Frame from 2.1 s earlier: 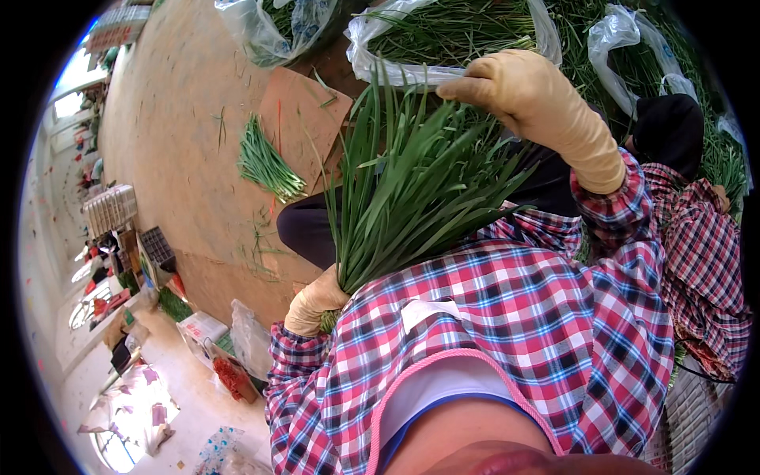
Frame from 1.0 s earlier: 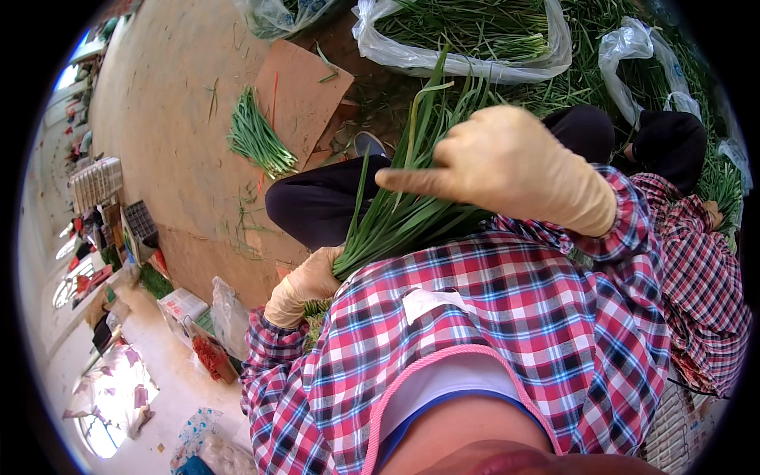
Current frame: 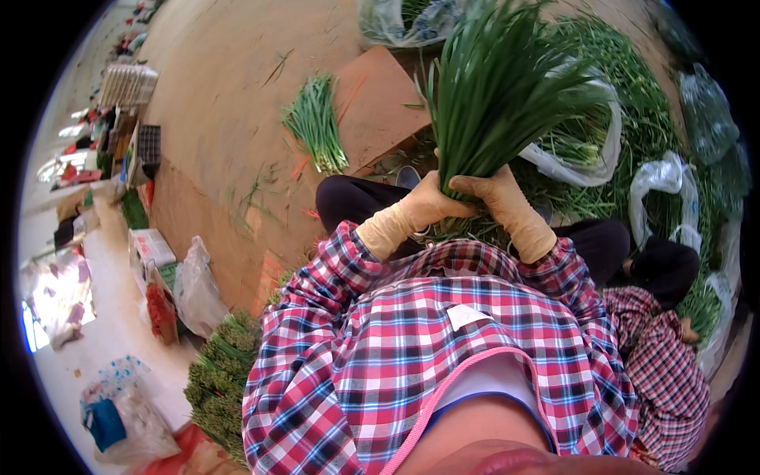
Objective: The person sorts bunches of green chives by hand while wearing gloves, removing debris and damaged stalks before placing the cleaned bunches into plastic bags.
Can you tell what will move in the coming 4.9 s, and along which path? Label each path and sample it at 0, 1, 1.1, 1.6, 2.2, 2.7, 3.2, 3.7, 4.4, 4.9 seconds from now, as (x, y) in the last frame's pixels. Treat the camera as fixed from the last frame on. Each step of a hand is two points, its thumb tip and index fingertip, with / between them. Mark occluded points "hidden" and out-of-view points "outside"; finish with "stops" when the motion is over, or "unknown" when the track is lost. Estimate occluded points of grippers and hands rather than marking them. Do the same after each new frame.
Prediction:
bunch of green chives: (493, 101) (274, 119) (283, 128) (317, 119) (330, 110) (328, 119) (328, 120) (273, 101) stops
loose chive stalk: hidden hidden hidden hidden hidden hidden hidden (530, 96) (466, 58) (473, 37)
left hand: (476, 213)/(479, 183) (336, 149)/(337, 151) (333, 157)/(334, 157) (376, 148)/(331, 158) (377, 152)/(343, 162) (368, 153)/(343, 168) (365, 154)/(341, 168) (331, 142)/(292, 116) (466, 49)/(460, 54) (476, 26)/(469, 28)
right hand: (453, 180)/(451, 155) (318, 149)/(335, 146) (320, 156)/(339, 154) (380, 163)/(376, 155) (357, 192)/(355, 189) (352, 179)/(349, 173) (373, 206)/(375, 206) (570, 203)/(568, 199) (571, 193)/(569, 185) (566, 184)/(563, 175)

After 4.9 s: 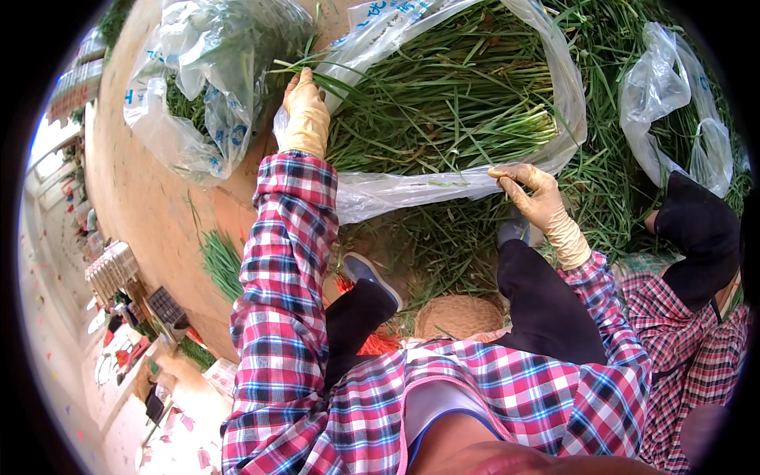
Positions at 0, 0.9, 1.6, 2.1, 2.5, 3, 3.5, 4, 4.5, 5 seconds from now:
bunch of green chives: hidden hidden hidden hidden hidden hidden hidden (489, 135) (473, 119) (497, 129)
loose chive stalk: (318, 71) (418, 203) (258, 306) hidden hidden hidden hidden hidden hidden hidden
left hand: (307, 64)/(306, 69) (425, 202)/(437, 200) (257, 323)/(267, 311) (286, 304)/(299, 288) (202, 275)/(201, 272) (215, 266)/(214, 268) (212, 274)/(209, 269) (209, 223)/(207, 211) (505, 150)/(506, 102) (503, 160)/(493, 118)
right hand: (505, 182)/(497, 172) (402, 173)/(383, 163) (481, 157)/(468, 150) (527, 141)/(520, 130) (538, 152)/(530, 141) (533, 163)/(525, 153) (531, 169)/(523, 159) (570, 148)/(566, 136) (580, 159)/(578, 146) (577, 157)/(576, 141)

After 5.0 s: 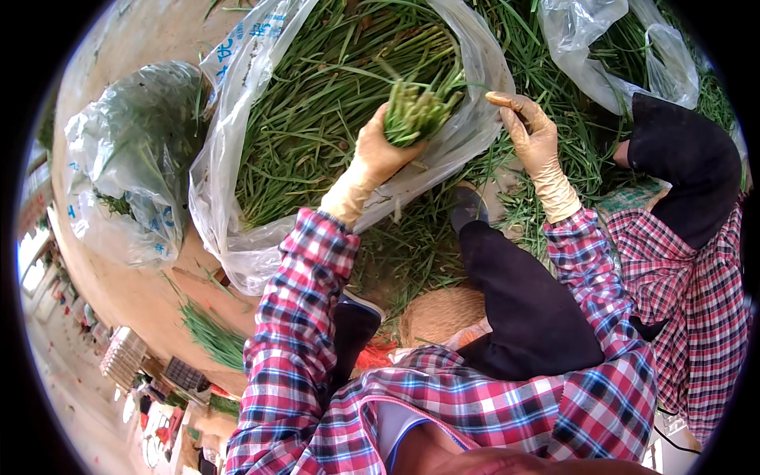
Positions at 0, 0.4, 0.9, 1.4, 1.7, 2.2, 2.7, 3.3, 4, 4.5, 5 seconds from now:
bunch of green chives: (413, 113) (415, 120) (398, 120) (465, 93) (439, 91) (386, 137) (304, 251) (337, 202) (362, 197) (368, 212) (371, 211)
left hand: (427, 142)/(405, 104) (423, 148)/(398, 107) (418, 125)/(397, 95) (461, 102)/(466, 63) (448, 103)/(432, 68) (389, 129)/(378, 103) (270, 371)/(335, 322) (391, 263)/(367, 230) (356, 257)/(353, 254) (222, 291)/(223, 293) (223, 284)/(225, 285)
right hand: (501, 112)/(494, 96) (431, 152)/(428, 61) (476, 77)/(459, 65) (500, 79)/(485, 71) (520, 81)/(496, 64) (361, 187)/(352, 85) (358, 403)/(353, 392) (348, 316)/(297, 243) (356, 235)/(356, 233) (355, 246)/(358, 244) (356, 242)/(359, 242)

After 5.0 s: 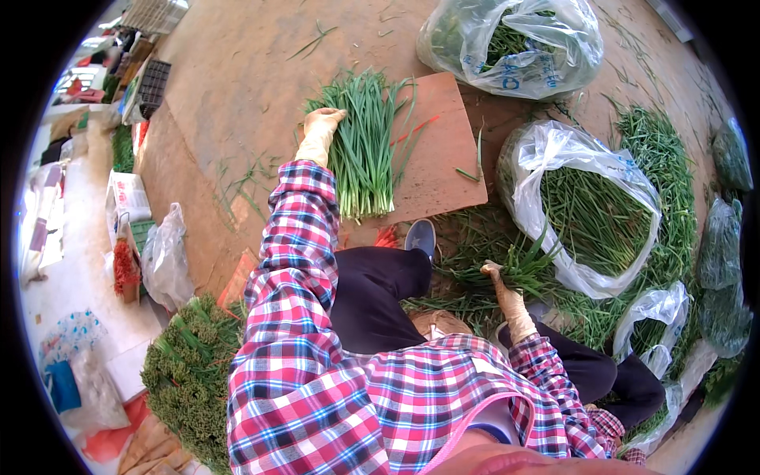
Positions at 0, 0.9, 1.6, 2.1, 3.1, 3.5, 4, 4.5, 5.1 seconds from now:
bunch of green chives: (520, 271) (540, 282) (529, 317) (469, 334) (477, 332) (485, 339) (492, 328) (480, 312) (505, 292)
left hand: (344, 112)/(338, 114) (478, 325)/(486, 306) (480, 386)/(497, 367) (420, 395)/(423, 382) (442, 391)/(433, 378) (442, 383)/(458, 361) (448, 368)/(457, 350) (448, 321)/(491, 295) (459, 291)/(511, 271)
right hand: (493, 269)/(485, 269) (546, 268)/(532, 266) (520, 348)/(534, 303) (685, 363)/(664, 363) (571, 358)/(586, 325) (571, 361)/(574, 340) (572, 360)/(575, 349) (547, 359)/(554, 349) (587, 335)/(587, 325)

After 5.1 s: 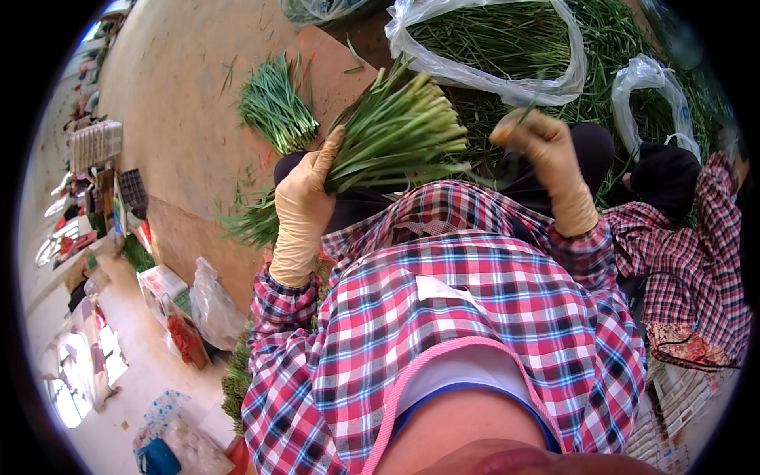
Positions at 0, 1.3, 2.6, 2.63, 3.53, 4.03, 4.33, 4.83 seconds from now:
bunch of green chives: (368, 148) (373, 170) (366, 170) (366, 170) (315, 167) (339, 113) (349, 81) (304, 111)
left hand: (334, 173)/(340, 128) (329, 176)/(349, 147) (328, 173)/(346, 145) (329, 172)/(347, 144) (355, 147)/(373, 100) (353, 111)/(380, 64) (302, 113)/(304, 82) (255, 89)/(276, 62)
right hand: (501, 137)/(493, 127) (517, 96)/(515, 82) (495, 100)/(491, 83) (488, 106)/(481, 86) (381, 162)/(368, 140) (372, 162)/(359, 134) (377, 139)/(365, 111) (358, 136)/(356, 72)

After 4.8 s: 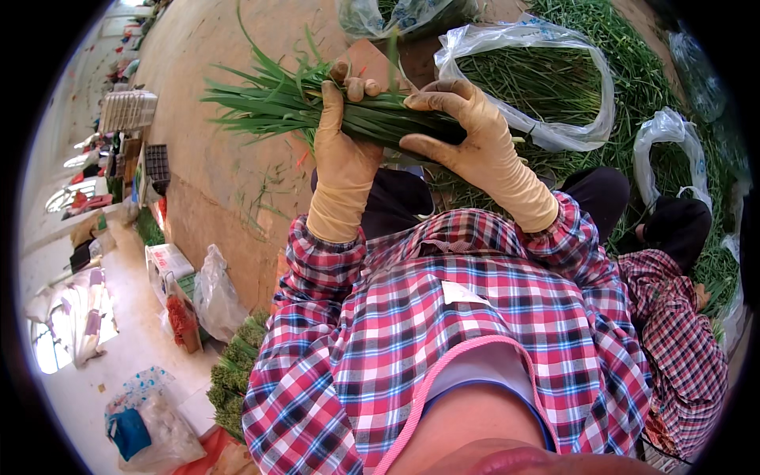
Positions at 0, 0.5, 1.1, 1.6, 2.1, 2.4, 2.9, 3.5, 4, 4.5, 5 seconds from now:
bunch of green chives: (362, 119) (363, 116) (367, 115) (349, 141) (318, 146) (331, 138) (325, 148) (324, 147) (322, 131) (400, 82) (372, 119)
left hand: (320, 88)/(343, 68) (331, 94)/(364, 69) (336, 92)/(367, 69) (239, 127)/(249, 134) (193, 157)/(207, 164) (196, 145)/(218, 153) (178, 169)/(205, 171) (179, 182)/(229, 173) (196, 136)/(237, 126) (321, 82)/(355, 55) (340, 90)/(348, 74)
right hand: (407, 151)/(415, 93) (418, 126)/(421, 103) (431, 117)/(432, 104) (600, 103)/(582, 106) (502, 156)/(495, 141) (450, 175)/(433, 167) (491, 144)/(487, 127) (436, 160)/(435, 151) (515, 151)/(512, 121) (411, 155)/(396, 122) (469, 102)/(452, 95)

